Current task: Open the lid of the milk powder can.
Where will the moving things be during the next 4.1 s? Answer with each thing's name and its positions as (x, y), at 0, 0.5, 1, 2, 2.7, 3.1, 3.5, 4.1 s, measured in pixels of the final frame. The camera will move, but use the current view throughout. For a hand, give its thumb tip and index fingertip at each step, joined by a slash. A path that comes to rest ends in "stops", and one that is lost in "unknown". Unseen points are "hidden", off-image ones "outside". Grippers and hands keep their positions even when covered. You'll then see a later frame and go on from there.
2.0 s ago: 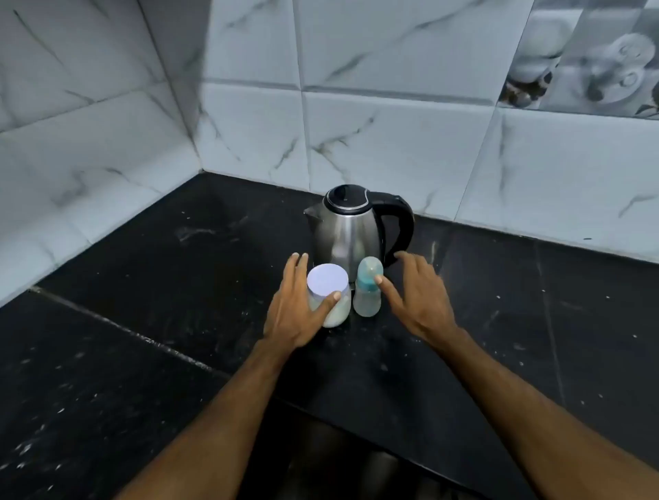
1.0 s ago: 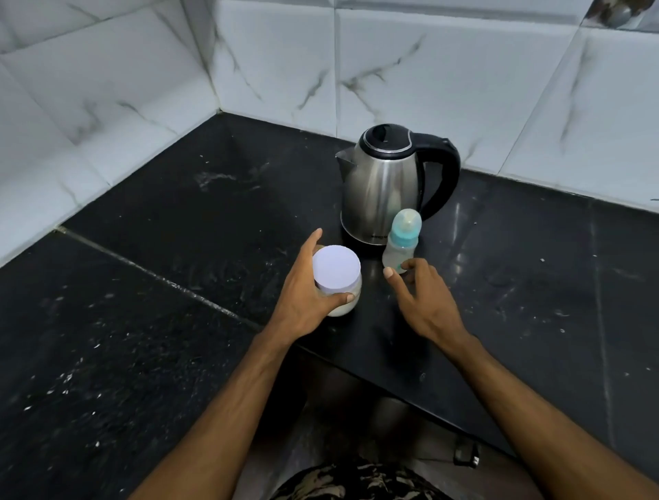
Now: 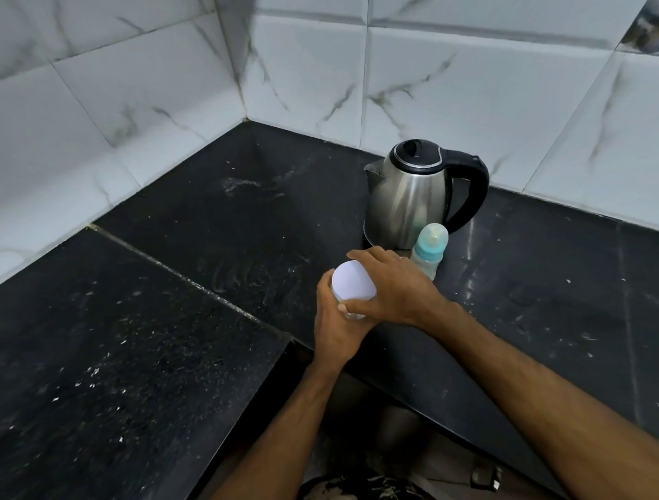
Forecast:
right hand: (338, 304)/(347, 249) (338, 302)/(342, 246) (352, 308)/(336, 249) (344, 310)/(337, 245) (345, 308)/(329, 242) (342, 305)/(327, 245) (340, 300)/(333, 242) (340, 303)/(337, 256)

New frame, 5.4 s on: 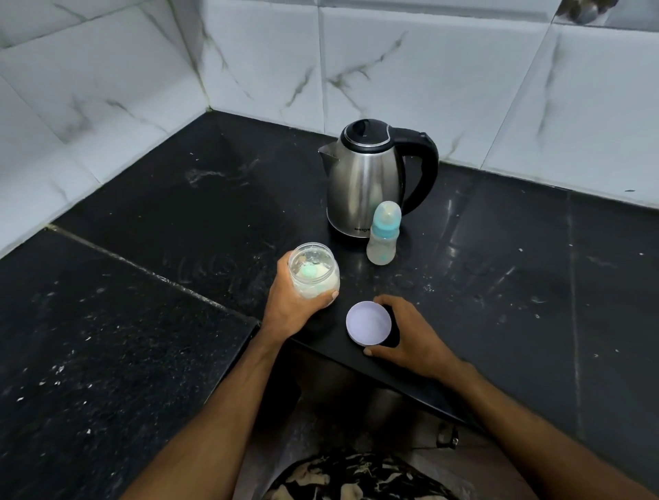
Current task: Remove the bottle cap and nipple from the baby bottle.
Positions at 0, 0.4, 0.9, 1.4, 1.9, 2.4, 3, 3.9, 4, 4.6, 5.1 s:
baby bottle body: hidden hidden (383, 249) (392, 254) (399, 275) (400, 278) (399, 277) (399, 275) (399, 275) (393, 275) (392, 274)
clear bottle cap: (387, 214) (387, 214) (388, 215) (399, 221) (407, 246) (406, 246) (431, 205) (500, 259) stops
nipple with teal ring: (385, 228) (385, 228) (386, 227) (396, 232) (400, 258) (400, 258) (400, 254) (397, 254) (397, 254) (402, 251) (403, 251)
left hand: (336, 298)/(303, 255) (341, 300)/(292, 247) (363, 239)/(322, 192) (396, 265)/(377, 232) (418, 275)/(400, 249) (418, 272)/(399, 247) (419, 275)/(402, 251) (417, 279)/(402, 252) (417, 278)/(403, 251) (412, 275)/(402, 252) (411, 275)/(402, 250)
right hand: (365, 352)/(372, 300) (372, 326)/(383, 283) (381, 233)/(400, 200) (389, 238)/(393, 204) (397, 263)/(401, 225) (392, 260)/(398, 226) (417, 218)/(427, 184) (486, 269)/(504, 244) (480, 266)/(508, 236) (389, 260)/(405, 231) (388, 261)/(408, 224)

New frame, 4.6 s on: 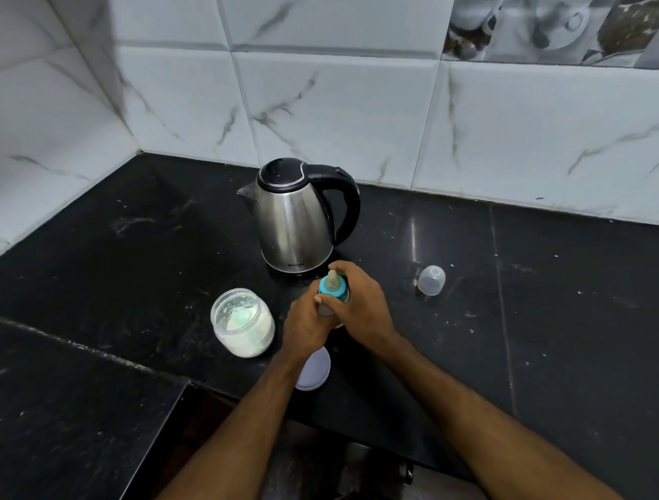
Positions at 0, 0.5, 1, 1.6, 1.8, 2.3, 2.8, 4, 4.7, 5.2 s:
right hand: (317, 297)/(331, 265) (317, 298)/(333, 258) (308, 285)/(330, 256) (316, 305)/(311, 261) (310, 300)/(326, 253) (309, 297)/(314, 263) (316, 302)/(334, 262) (317, 297)/(331, 254) stops

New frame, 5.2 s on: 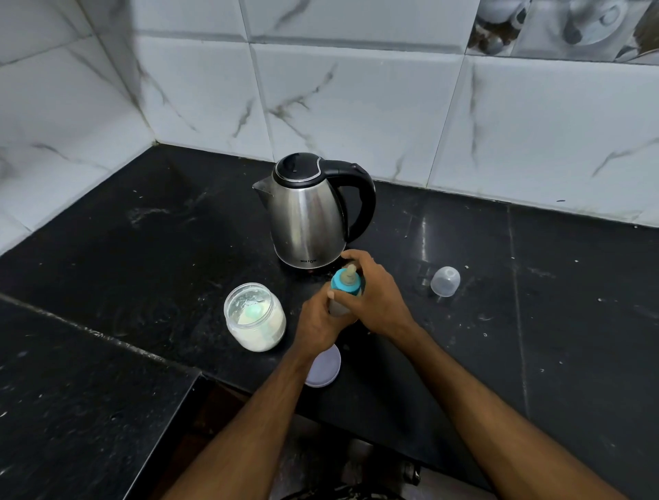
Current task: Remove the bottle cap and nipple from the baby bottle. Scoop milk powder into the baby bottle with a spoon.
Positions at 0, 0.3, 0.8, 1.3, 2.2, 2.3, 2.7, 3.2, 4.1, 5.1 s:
clear milk powder jar: (255, 318) (255, 318) (255, 318) (255, 318) (255, 318) (255, 318) (255, 318) (255, 318) (246, 324) (246, 328)
nipple with teal ring: (347, 279) (372, 269) (439, 305) stops
left hand: (360, 311)/(348, 283) (363, 312)/(350, 283) (362, 313)/(350, 288) (361, 313)/(349, 288) (363, 314)/(349, 288) (364, 314)/(349, 286) (350, 322)/(319, 281) (290, 351)/(281, 339) (276, 341)/(241, 298) (276, 347)/(236, 302)
right hand: (330, 293)/(344, 253) (356, 283)/(367, 249) (424, 318)/(443, 301) (424, 319)/(432, 301) (428, 327)/(430, 292) (425, 323)/(432, 290) (412, 309)/(424, 285) (331, 328)/(333, 314) (256, 319)/(265, 327) (258, 312)/(260, 315)

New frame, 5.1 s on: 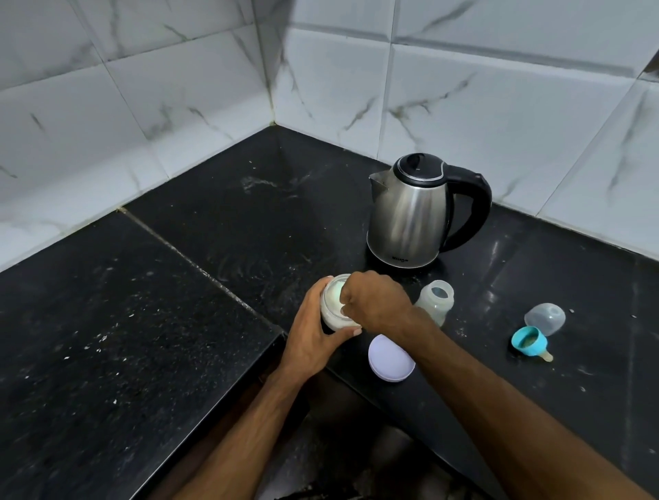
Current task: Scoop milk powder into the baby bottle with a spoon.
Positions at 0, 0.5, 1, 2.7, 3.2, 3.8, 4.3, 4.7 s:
mint green measuring scoop: (338, 293) hidden hidden (336, 299) (340, 298) (342, 308) (340, 298) (344, 303)

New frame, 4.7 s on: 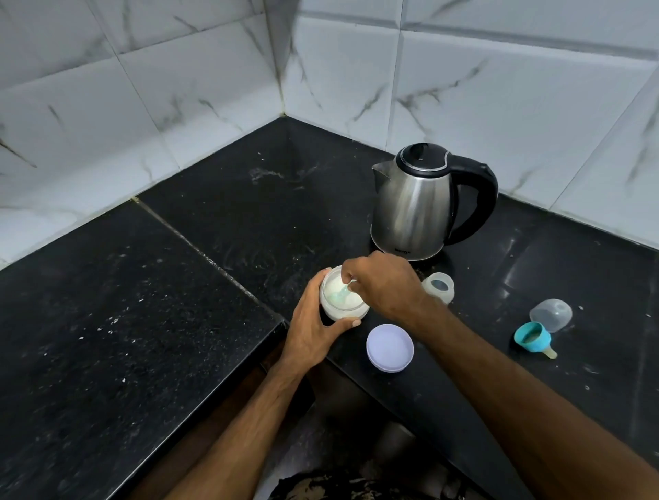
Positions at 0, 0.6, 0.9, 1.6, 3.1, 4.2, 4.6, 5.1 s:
clear milk powder jar: (343, 296) (345, 293) (346, 292) (347, 293) (346, 291) (349, 287) (366, 286) (366, 286)
mint green measuring scoop: (343, 293) (345, 292) (341, 283) (345, 277) (347, 274) (372, 252) (416, 238) (461, 259)
left hand: (359, 321)/(331, 271) (358, 318)/(331, 269) (357, 316)/(333, 267) (359, 316)/(335, 267) (357, 312)/(336, 262) (363, 305)/(326, 251) (398, 283)/(366, 227) (453, 316)/(420, 262)
right hand: (348, 278)/(343, 268) (356, 286)/(352, 283) (362, 273)/(361, 272) (367, 267)/(364, 264) (372, 264)/(369, 262) (400, 246)/(398, 245) (447, 233)/(446, 232) (496, 256)/(492, 255)

